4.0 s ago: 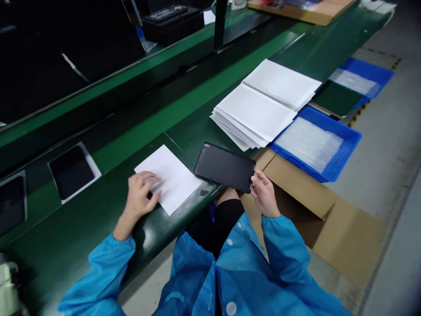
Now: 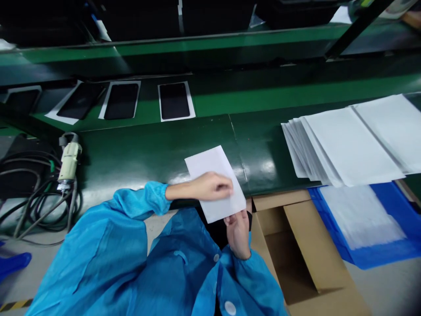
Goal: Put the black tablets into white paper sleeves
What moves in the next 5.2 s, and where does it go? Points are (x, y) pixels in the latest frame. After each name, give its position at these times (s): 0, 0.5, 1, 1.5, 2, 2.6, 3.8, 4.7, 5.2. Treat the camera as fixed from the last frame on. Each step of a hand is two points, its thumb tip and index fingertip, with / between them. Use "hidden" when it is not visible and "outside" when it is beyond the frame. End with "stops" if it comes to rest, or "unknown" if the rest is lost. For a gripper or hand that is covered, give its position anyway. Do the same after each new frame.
white paper sleeve: (215, 183) (221, 183) (371, 146) (364, 146) stops
black tablet: (174, 100) (174, 100) (189, 87) (205, 94) (255, 165) (290, 197) (274, 201) (268, 197) (250, 198)
white paper sleeve: (189, 100) (189, 100) (200, 104) (221, 111) (273, 169) (260, 147) (250, 155) (226, 149) (245, 161)
left hand: (231, 189)/(228, 192) (161, 120)/(165, 114) (180, 113)/(180, 112) (198, 121)/(201, 123) (228, 189)/(233, 195) (216, 176)/(215, 167) (228, 171)/(227, 174) (227, 170)/(227, 172) (232, 190)/(230, 193)
right hand: (234, 204)/(233, 204) (228, 203)/(228, 208) (381, 178)/(377, 177) (394, 182)/(391, 197) (245, 183)/(243, 188) (288, 217)/(290, 212) (276, 220)/(279, 215) (263, 214)/(264, 216) (245, 213)/(242, 213)

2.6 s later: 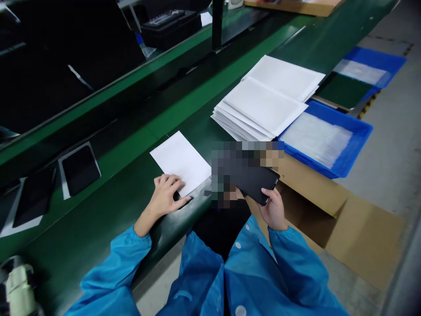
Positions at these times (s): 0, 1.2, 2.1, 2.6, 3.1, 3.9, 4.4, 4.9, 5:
black tablet: (246, 174) (239, 185) (232, 186) (216, 199) hidden hidden hidden hidden hidden
white paper sleeve: (180, 163) (173, 176) (167, 175) (192, 172) (202, 190) (208, 189) (205, 195) (245, 137) (279, 110)
black tablet: (80, 169) (80, 169) (80, 169) (80, 169) (80, 169) (80, 169) (83, 159) (84, 153) (84, 152)
white paper sleeve: (64, 180) (64, 180) (64, 180) (64, 180) (64, 180) (64, 180) (70, 159) (66, 153) (64, 152)
left hand: (188, 195)/(184, 187) (193, 185)/(194, 187) (195, 183)/(195, 184) (206, 198)/(206, 202) (222, 221)/(218, 226) (111, 164)/(102, 165) (105, 164)/(105, 166) (111, 157)/(106, 154) (114, 156)/(112, 152)
right hand: (260, 188)/(261, 181) (254, 197)/(255, 190) (240, 201)/(244, 200) (223, 213)/(227, 212) (219, 210)/(225, 209) (231, 193)/(232, 192) (227, 206)/(221, 208) (263, 155)/(263, 151) (293, 127)/(292, 122)

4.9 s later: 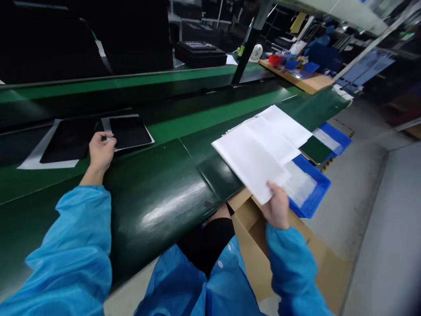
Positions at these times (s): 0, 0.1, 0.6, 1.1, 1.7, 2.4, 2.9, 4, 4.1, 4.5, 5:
white paper sleeve: (251, 162) (280, 148) (296, 124) (293, 124) (289, 124) stops
black tablet: (130, 132) (134, 131) (187, 153) (202, 165) (205, 180) (210, 177) (216, 191) hidden hidden (216, 227) hidden
white paper sleeve: (107, 126) (110, 125) (169, 142) (183, 161) (185, 180) (191, 183) (187, 177) (169, 186) (168, 185) (194, 196) (194, 212)
left hand: (116, 142)/(113, 137) (121, 142)/(120, 137) (176, 158)/(177, 159) (197, 181)/(201, 179) (206, 207)/(211, 198) (200, 218)/(199, 211) (202, 211)/(198, 214) (187, 199)/(184, 203) (187, 200)/(185, 204) (206, 226)/(201, 234) (195, 212)/(194, 219)
right hand: (266, 181)/(265, 177) (292, 165)/(292, 161) (308, 133)/(308, 137) unknown

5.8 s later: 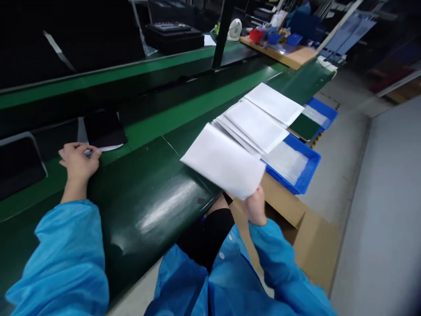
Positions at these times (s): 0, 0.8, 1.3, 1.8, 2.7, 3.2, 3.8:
white paper sleeve: (224, 162) (272, 104) stops
black tablet: (104, 128) (135, 139) (139, 142) (170, 161) (214, 169) (225, 172) (229, 184)
white paper sleeve: (105, 147) (112, 146) (114, 150) (148, 170) (187, 183) (164, 181) (173, 184)
left hand: (98, 150)/(94, 152) (151, 158)/(151, 160) (154, 160)/(154, 163) (183, 181)/(182, 184) (176, 204)/(181, 206) (165, 207)/(163, 211) (184, 194)/(180, 200)

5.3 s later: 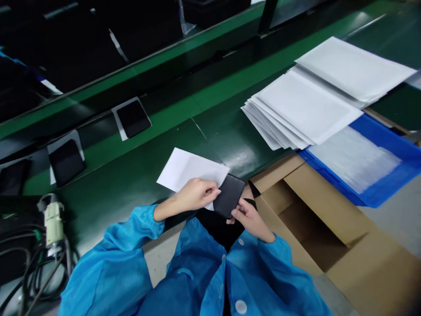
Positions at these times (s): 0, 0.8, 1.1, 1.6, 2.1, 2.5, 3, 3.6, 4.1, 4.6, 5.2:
white paper sleeve: (192, 176) (211, 188) (220, 187) (257, 154) (315, 103) stops
black tablet: (134, 118) (134, 118) (134, 118) (139, 113) (134, 117) (133, 118) (201, 144) (240, 129) (239, 131) (236, 134) (228, 145)
white paper sleeve: (120, 125) (120, 125) (125, 123) (126, 113) (120, 118) (121, 117) (175, 134) (198, 140) (187, 150) (181, 157) (171, 151)
left hand: (218, 191)/(208, 197) (198, 168)/(196, 173) (137, 141)/(136, 130) (143, 130)/(144, 129) (148, 133)/(152, 131) (147, 132)/(149, 132) (208, 166)/(213, 164) (193, 163)/(189, 166) (208, 166)/(204, 165) (203, 156)/(201, 162) (196, 146)/(196, 152)
right hand: (232, 210)/(226, 208) (224, 196)/(223, 194) (239, 195)/(238, 191) unknown

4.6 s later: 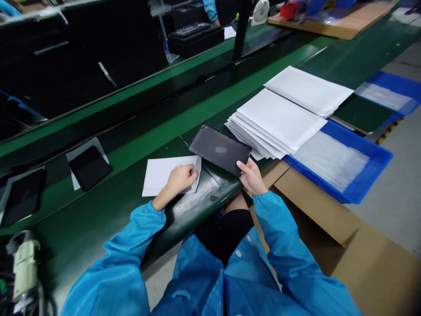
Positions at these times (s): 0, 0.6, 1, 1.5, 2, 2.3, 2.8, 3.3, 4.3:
black tablet: (220, 150) (216, 160) (208, 168) (207, 174) hidden hidden hidden hidden hidden
white paper sleeve: (170, 176) (159, 171) (152, 172) (165, 166) (162, 184) (173, 186) (172, 186) (167, 189) (166, 186)
black tablet: (89, 168) (89, 168) (89, 168) (89, 168) (89, 168) (89, 168) (112, 156) (112, 157) (134, 139)
white paper sleeve: (84, 147) (84, 147) (84, 147) (84, 147) (84, 147) (84, 147) (100, 141) (104, 139) (110, 134)
left hand: (193, 172)/(192, 178) (186, 162)/(186, 168) (189, 160)/(188, 167) (204, 169)/(198, 178) (211, 182)/(203, 191) (193, 171)/(188, 181) (112, 167)/(101, 167) (106, 168)/(105, 166) (145, 150)/(148, 146)
right hand: (237, 161)/(234, 151) (229, 168)/(230, 156) (220, 175)/(224, 172) (214, 180)/(217, 178) (203, 186)/(210, 191) (206, 184)/(208, 184) (206, 189)/(209, 188) (205, 188)/(219, 191) (206, 186)/(206, 182)

